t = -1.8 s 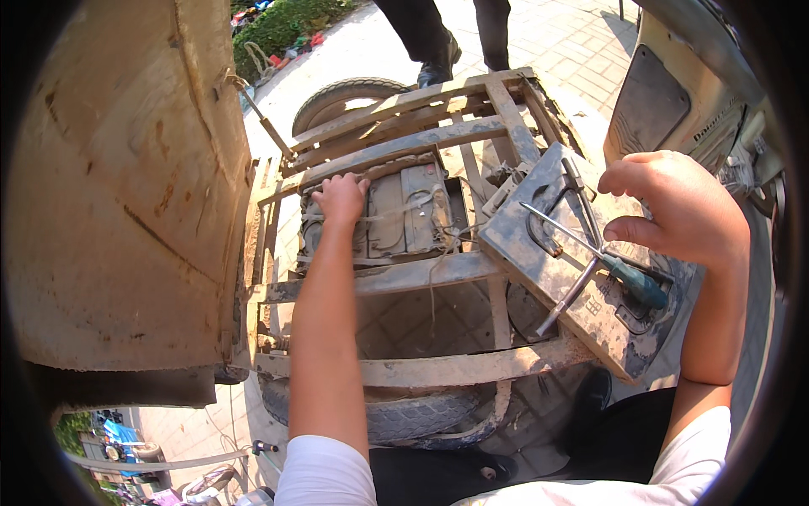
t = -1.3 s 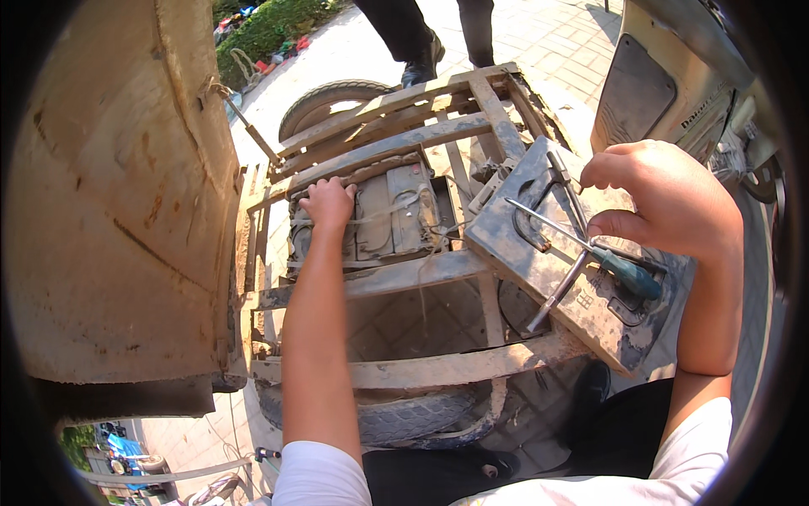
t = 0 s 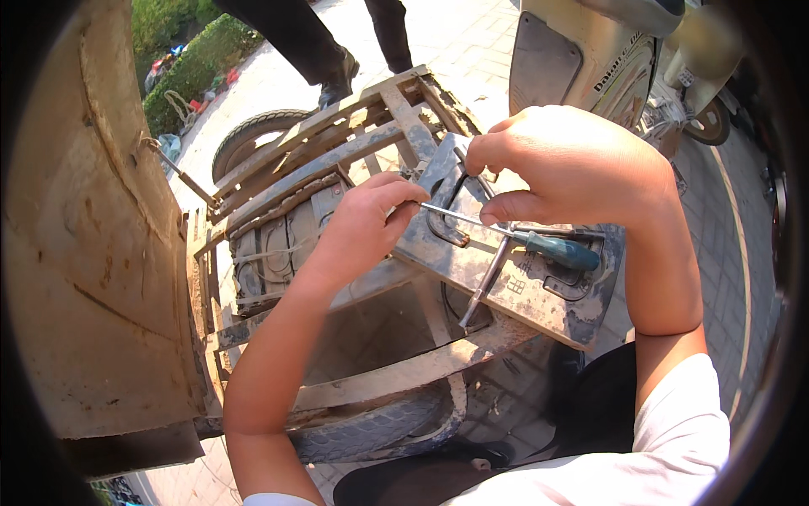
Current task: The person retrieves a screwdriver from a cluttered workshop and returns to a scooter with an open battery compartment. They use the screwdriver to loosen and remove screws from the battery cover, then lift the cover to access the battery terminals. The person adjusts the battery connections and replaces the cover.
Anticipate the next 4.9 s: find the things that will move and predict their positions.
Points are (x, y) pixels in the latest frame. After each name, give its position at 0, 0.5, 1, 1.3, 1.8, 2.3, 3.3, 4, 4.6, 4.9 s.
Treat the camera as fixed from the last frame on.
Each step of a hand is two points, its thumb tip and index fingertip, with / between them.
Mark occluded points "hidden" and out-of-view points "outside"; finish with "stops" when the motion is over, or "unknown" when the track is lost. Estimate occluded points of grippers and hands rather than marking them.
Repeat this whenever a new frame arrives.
left hand: (409, 208)/(418, 196) (328, 209)/(326, 195) (301, 211)/(297, 206) (319, 196)/(316, 194) (333, 194)/(332, 183) (325, 183)/(312, 172) (335, 175)/(326, 174) (323, 169)/(314, 168) (331, 193)/(327, 186) (329, 173)/(326, 173)
right hand: (502, 210)/(493, 169) (529, 210)/(518, 162) (507, 222)/(495, 173) (512, 216)/(502, 171) (504, 201)/(497, 165) (501, 195)/(497, 161) unknown

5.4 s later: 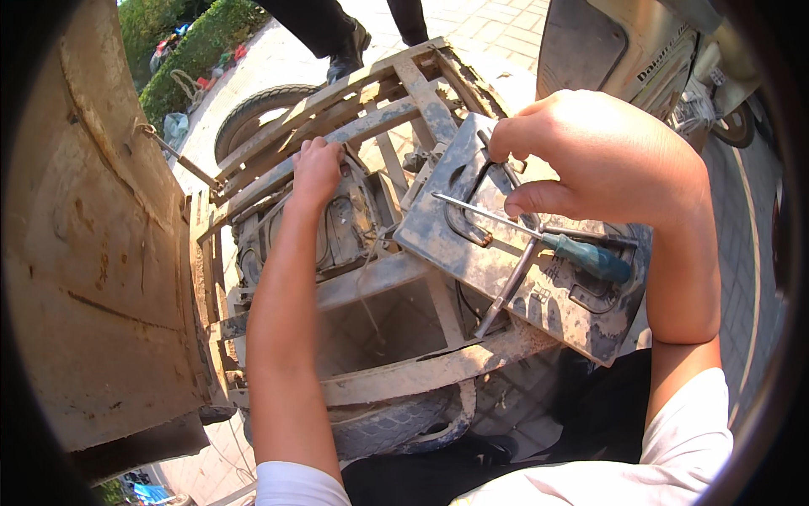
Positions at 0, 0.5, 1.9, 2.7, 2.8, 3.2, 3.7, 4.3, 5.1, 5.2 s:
dusty dark battery wire: hidden hidden hidden hidden hidden hidden hidden (317, 232) (333, 200) (331, 198)
left hand: (338, 157)/(337, 156) (338, 154)/(337, 154) (333, 171)/(344, 160) (284, 195)/(278, 187) (277, 203)/(272, 197) (258, 197)/(256, 197) (256, 194)/(251, 197) (322, 213)/(312, 207) (343, 202)/(330, 189) (342, 201)/(329, 191)
right hand: (526, 200)/(516, 154) (524, 200)/(513, 154) (511, 203)/(503, 160) (514, 203)/(504, 157) (512, 204)/(501, 157) (515, 207)/(503, 159) (514, 206)/(501, 159) (509, 216)/(494, 167) (534, 248)/(519, 188) (540, 248)/(525, 189)

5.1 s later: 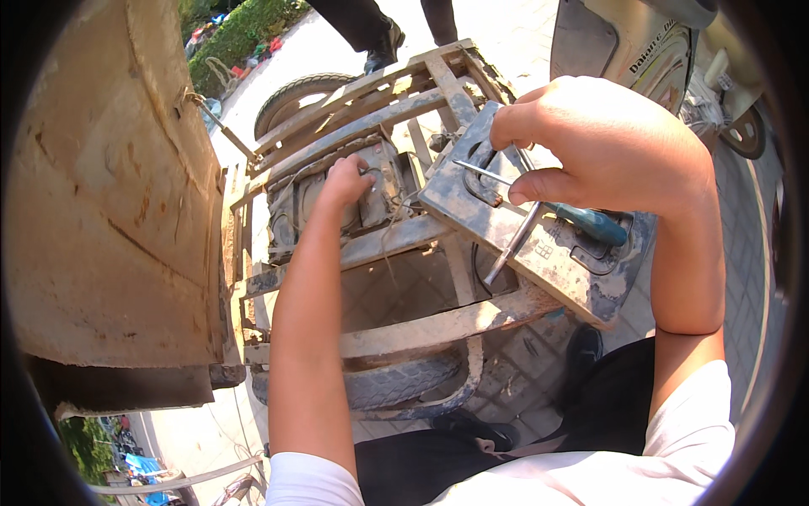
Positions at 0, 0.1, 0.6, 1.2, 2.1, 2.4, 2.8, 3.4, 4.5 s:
dusty dark battery wire: (364, 177) (362, 175) (345, 165) (331, 231) (348, 229) (280, 216) (292, 245) (298, 246) (293, 192)
left hand: (373, 179)/(362, 167) (372, 178)/(360, 169) (345, 169)/(342, 168) (343, 225)/(342, 223) (361, 223)/(349, 229) (279, 201)/(295, 218) (294, 244)/(304, 254) (317, 247)/(313, 256) (293, 186)/(306, 198)
right hand: (530, 187)/(517, 141) (535, 188)/(522, 141) (537, 186)/(525, 139) (500, 200)/(483, 150) outside outside outside outside outside

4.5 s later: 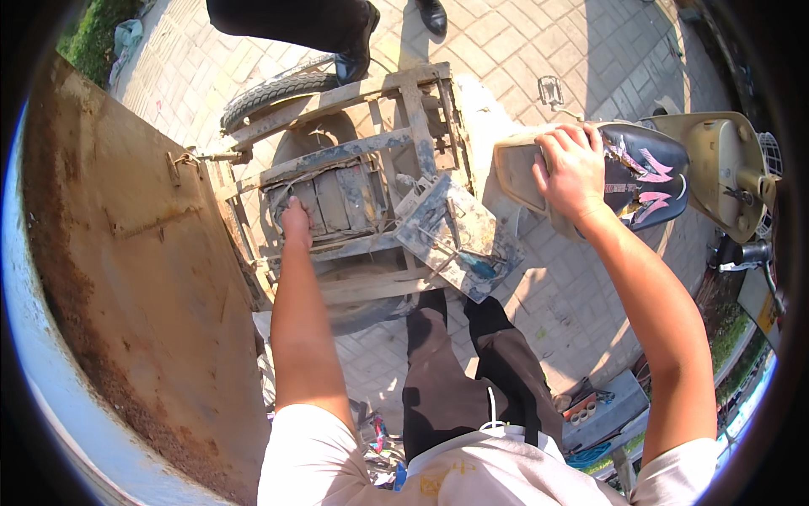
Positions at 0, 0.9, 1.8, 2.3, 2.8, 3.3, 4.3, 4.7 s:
dusty dark battery wire: (288, 196) (287, 195) (285, 195) (291, 194) (286, 194) (284, 215) (289, 187) (301, 200)
thin yellowish battery wire: hidden hidden hidden (347, 207) (320, 214) (348, 216) (334, 203) (344, 205)
left hand: (290, 196)/(303, 206) (292, 199)/(306, 215) (286, 198)/(296, 212) (289, 195)/(295, 204) (271, 179)/(282, 180) (298, 209)/(308, 202) (288, 185)/(301, 203) (280, 194)/(298, 188)
right hand: (541, 160)/(542, 142) (542, 161)/(543, 144) (543, 155)/(544, 137) (351, 238)/(354, 220) (327, 224)/(327, 227) (334, 228)/(332, 236) (321, 225)/(321, 233) (334, 241)/(338, 229)

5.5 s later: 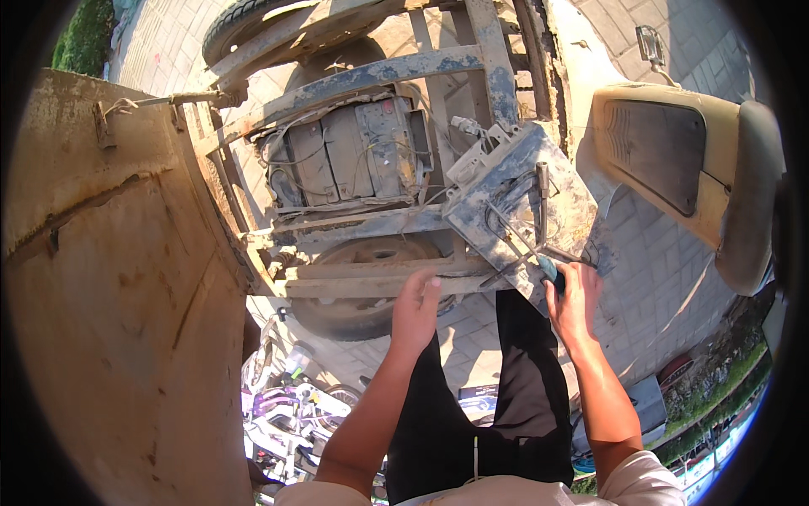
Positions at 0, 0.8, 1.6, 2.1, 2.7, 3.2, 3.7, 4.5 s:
green-handled screwdriver: (538, 258) (356, 250) (354, 236) (366, 228) (375, 232) (337, 241) (334, 242) (375, 238)
left hand: (434, 282)/(432, 271) (355, 268)/(357, 276) (360, 241)/(358, 230) (368, 243)/(362, 224) (387, 249)/(376, 235) (334, 252)/(331, 237) (335, 260)/(329, 261) (379, 245)/(375, 232)
right hand: (550, 286)/(561, 267) (519, 312)/(523, 267) unknown

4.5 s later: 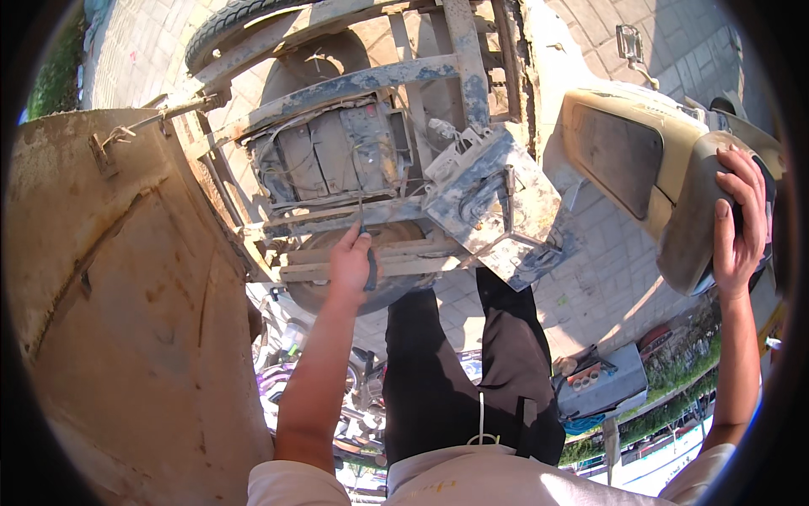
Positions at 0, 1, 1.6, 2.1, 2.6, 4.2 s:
green-handled screwdriver: (363, 228) (375, 226) (309, 231) (308, 228) (318, 223) (316, 219)
left hand: (367, 235)/(362, 222) (384, 231)/(367, 217) (313, 238)/(309, 220) (309, 235)/(308, 219) (316, 221)/(314, 209) (310, 214)/(317, 217)

